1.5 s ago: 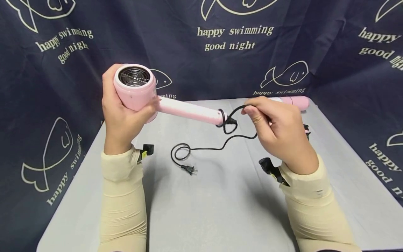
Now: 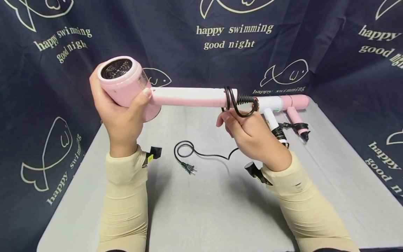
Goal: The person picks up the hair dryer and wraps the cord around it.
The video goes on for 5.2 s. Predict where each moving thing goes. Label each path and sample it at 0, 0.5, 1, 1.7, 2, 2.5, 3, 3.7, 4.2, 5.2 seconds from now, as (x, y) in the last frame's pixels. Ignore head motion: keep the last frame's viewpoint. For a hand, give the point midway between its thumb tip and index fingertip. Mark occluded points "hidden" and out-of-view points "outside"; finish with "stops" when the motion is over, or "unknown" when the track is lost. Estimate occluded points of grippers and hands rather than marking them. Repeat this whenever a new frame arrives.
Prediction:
pink hair dryer with black cord: (159, 96) (156, 93) (159, 98) (171, 111) (170, 114) (169, 116) (165, 101) (162, 94) (159, 99) (168, 118)
left hand: (134, 75) (129, 74) (137, 78) (154, 87) (153, 87) (149, 85) (142, 77) (139, 75) (138, 76) (150, 87)
right hand: (225, 121) (225, 129) (232, 131) (241, 127) (242, 128) (237, 132) (236, 123) (218, 129) (222, 133) (233, 124)

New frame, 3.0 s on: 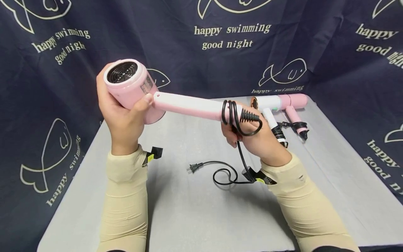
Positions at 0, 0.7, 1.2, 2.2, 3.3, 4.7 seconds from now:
pink hair dryer with black cord: (162, 101) (160, 95) (157, 100) (166, 118) (153, 96) (169, 113)
left hand: (139, 78) (136, 76) (136, 77) (147, 88) (126, 75) (154, 87)
right hand: (233, 123) (216, 128) (220, 133) (231, 124) (218, 128) (224, 130)

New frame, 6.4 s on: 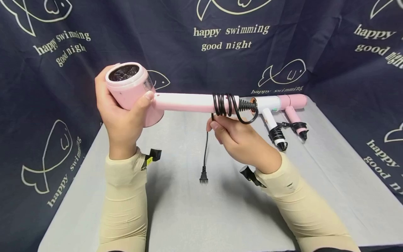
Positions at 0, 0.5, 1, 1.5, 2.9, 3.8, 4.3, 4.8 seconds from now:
pink hair dryer with black cord: (162, 102) (155, 95) (164, 106) (176, 120) (168, 106) (146, 95) (159, 101) (171, 113)
left hand: (139, 78) (128, 77) (148, 82) (168, 96) (145, 81) (122, 77) (140, 80) (157, 90)
right hand: (214, 129) (214, 140) (225, 133) (230, 133) unknown

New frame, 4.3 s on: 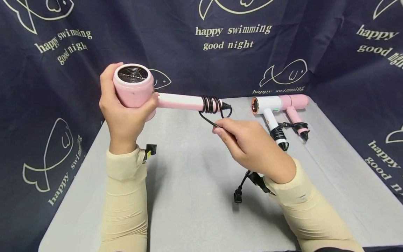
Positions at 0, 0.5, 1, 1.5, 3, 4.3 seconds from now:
pink hair dryer with black cord: (161, 100) (174, 112) (176, 116) (173, 115) (166, 100) (178, 127)
left hand: (142, 78) (160, 89) (163, 92) (153, 88) (147, 78) (169, 102)
right hand: (220, 132) (231, 124) (234, 119) (230, 122) (215, 138) (224, 152)

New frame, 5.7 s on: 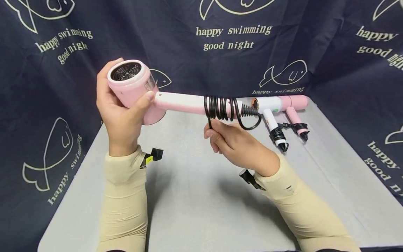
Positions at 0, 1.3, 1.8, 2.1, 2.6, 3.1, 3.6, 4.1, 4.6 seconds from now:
pink hair dryer with black cord: (162, 100) (183, 120) (184, 134) (184, 133) (182, 126) (185, 123) (226, 108) (240, 113) (244, 115)
left hand: (141, 76) (177, 98) (176, 110) (175, 107) (175, 99) (180, 95) (185, 98) (191, 104) (192, 106)
right hand: (210, 137) (227, 130) (221, 135) (219, 136) (202, 145) (205, 138) (235, 126) (249, 127) (255, 128)

